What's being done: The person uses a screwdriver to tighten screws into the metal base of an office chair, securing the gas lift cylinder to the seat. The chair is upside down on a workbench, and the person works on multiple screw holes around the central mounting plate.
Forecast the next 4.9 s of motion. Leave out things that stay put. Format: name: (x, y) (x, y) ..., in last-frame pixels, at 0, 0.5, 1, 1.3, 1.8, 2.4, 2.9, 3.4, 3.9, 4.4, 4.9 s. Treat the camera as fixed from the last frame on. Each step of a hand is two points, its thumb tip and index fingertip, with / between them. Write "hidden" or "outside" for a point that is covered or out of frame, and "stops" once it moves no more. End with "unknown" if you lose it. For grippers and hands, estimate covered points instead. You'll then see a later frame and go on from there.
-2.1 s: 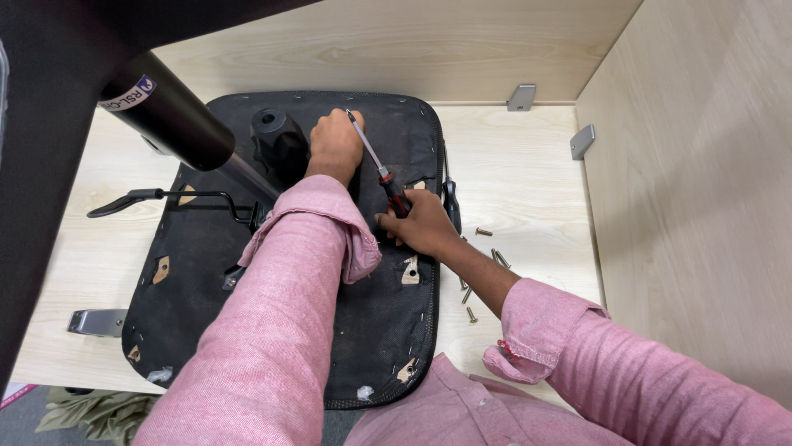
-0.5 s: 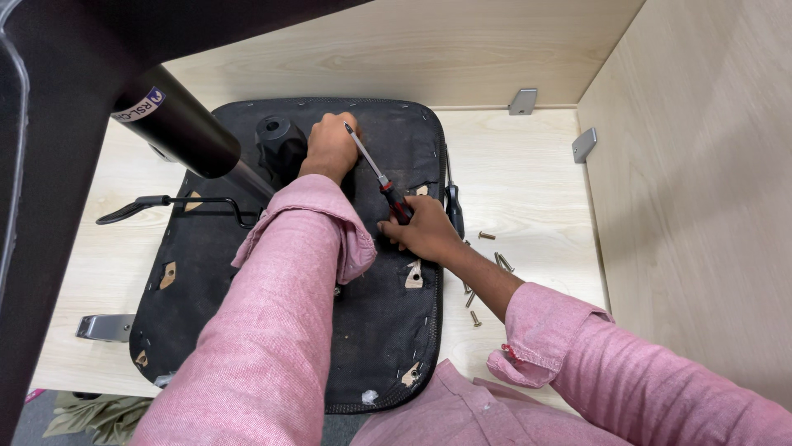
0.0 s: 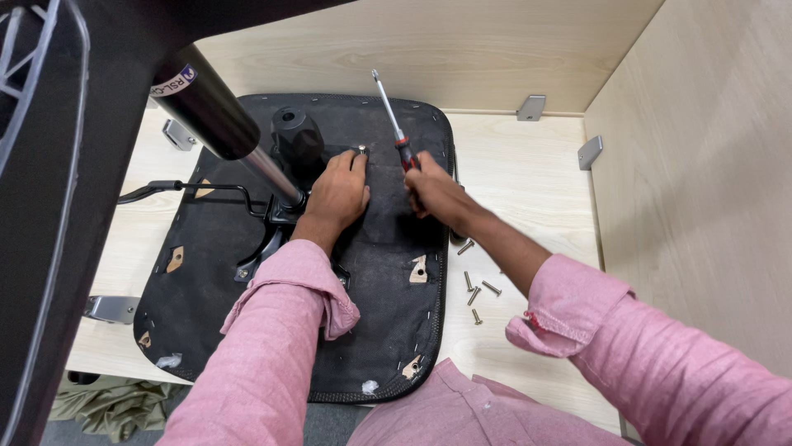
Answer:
red and black screwdriver: (402, 142) (390, 100) (385, 111) (381, 115) (376, 118) (356, 120) (357, 115) (355, 113) (343, 108) stops
left hand: (366, 187)/(363, 157) (378, 196)/(358, 166) (379, 200)/(361, 166) (377, 202)/(364, 173) (373, 202)/(365, 183) (373, 204)/(365, 182) (375, 201)/(366, 181) stops
right hand: (405, 175)/(409, 178) (409, 117)/(419, 98) (400, 85)/(417, 53) (396, 87)/(409, 56) (391, 92)/(397, 61) (364, 99)/(347, 52) (353, 95)/(352, 61) (350, 77)/(340, 46) (332, 74)/(322, 40) (322, 52)/(320, 25) (326, 60)/(325, 39)

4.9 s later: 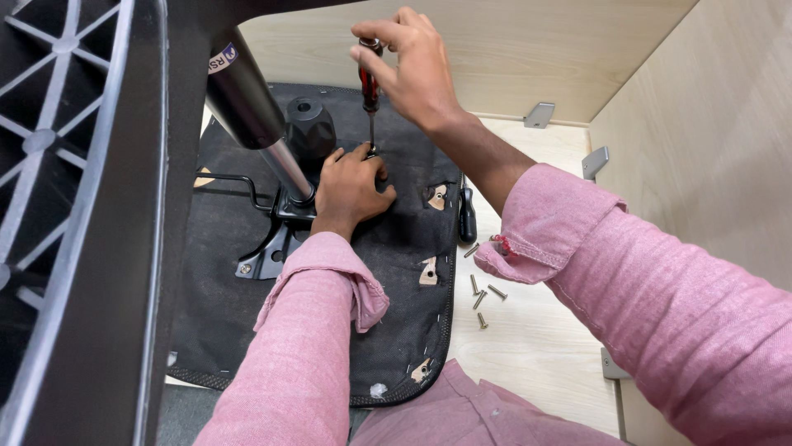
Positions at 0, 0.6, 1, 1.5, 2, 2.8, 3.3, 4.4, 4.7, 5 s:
right hand: (361, 52)/(361, 34) (355, 43)/(353, 27) (353, 36)/(356, 32) (356, 48)/(368, 36) (372, 44)/(381, 31) (375, 47)/(382, 41) (372, 50)/(376, 41) (377, 56)/(374, 46) (383, 52)/(381, 43) (373, 58)/(381, 53)

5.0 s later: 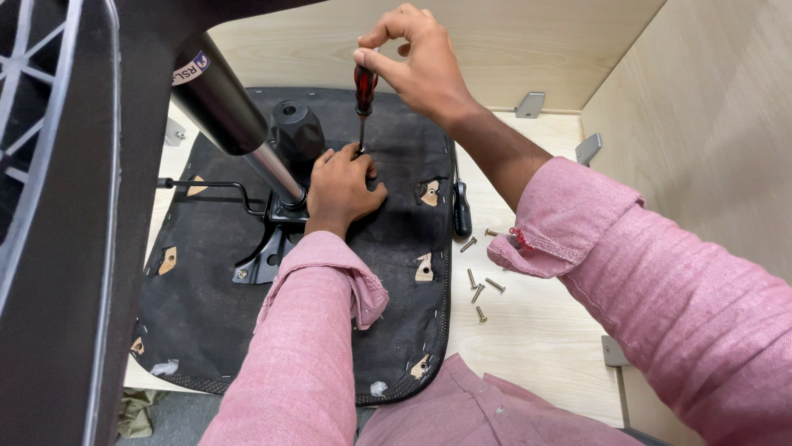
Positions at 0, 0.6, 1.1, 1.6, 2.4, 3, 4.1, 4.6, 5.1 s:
right hand: (362, 55)/(370, 50) (379, 53)/(376, 43) (374, 60)/(368, 40) (366, 56)/(361, 40) (369, 65)/(367, 46) (364, 64)/(363, 43) (382, 58)/(377, 39) (373, 56)/(372, 30) (369, 52)/(375, 40)

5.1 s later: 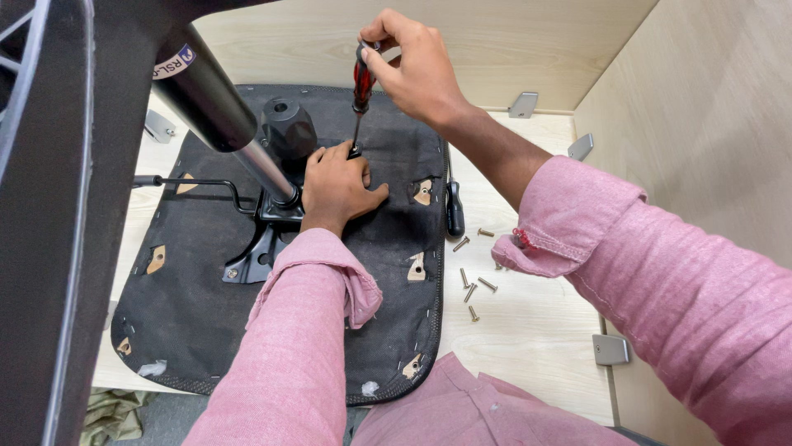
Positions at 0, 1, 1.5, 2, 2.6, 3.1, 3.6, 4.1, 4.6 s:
right hand: (360, 47)/(366, 35) (353, 47)/(361, 36) (355, 47)/(355, 36) (347, 48)/(338, 33) (358, 47)/(364, 41) (361, 51)/(376, 51) (360, 52)/(373, 51) (352, 53)/(367, 47) (352, 60)/(359, 49)

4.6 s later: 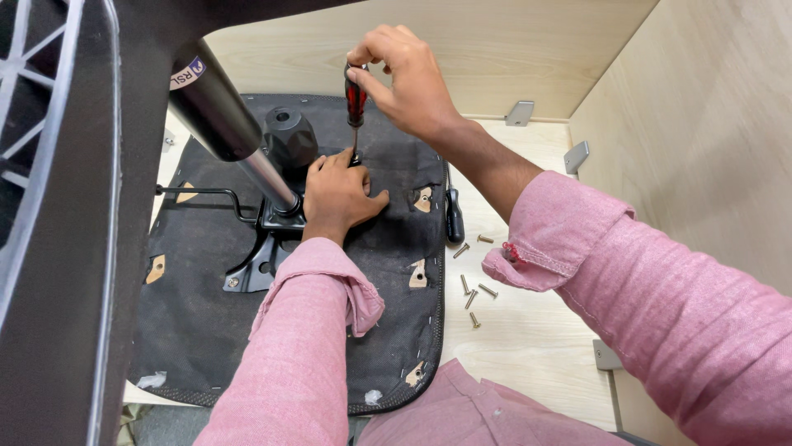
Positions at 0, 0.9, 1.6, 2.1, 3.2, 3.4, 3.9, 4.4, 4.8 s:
right hand: (350, 73)/(358, 62) (340, 83)/(354, 75) (353, 76)/(361, 62) (353, 76)/(353, 62) (348, 78)/(339, 53) (345, 74)/(349, 55) (350, 71)/(347, 51) (348, 60)/(360, 54) (352, 58)/(357, 56)

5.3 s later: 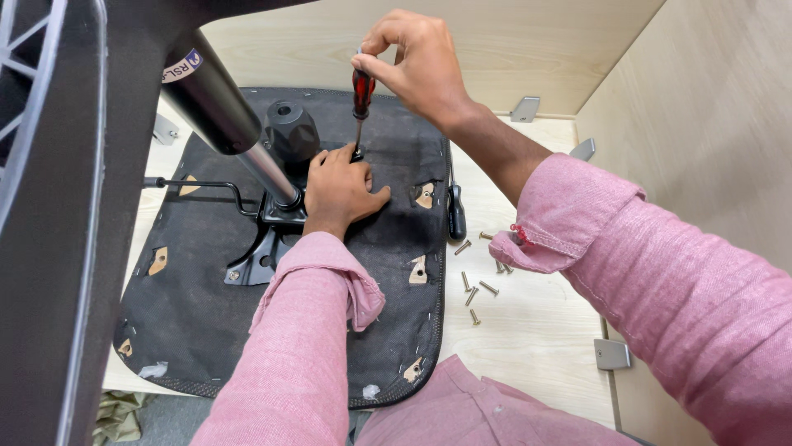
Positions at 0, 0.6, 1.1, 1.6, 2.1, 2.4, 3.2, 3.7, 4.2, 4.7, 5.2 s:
right hand: (359, 55)/(369, 53) (358, 65)/(363, 45) (345, 70)/(344, 50) (350, 66)/(352, 51) (345, 68)/(339, 43) (347, 71)/(340, 46) (354, 71)/(336, 33) (356, 69)/(339, 24) (365, 65)/(347, 20) (359, 60)/(343, 13) (352, 68)/(342, 33)

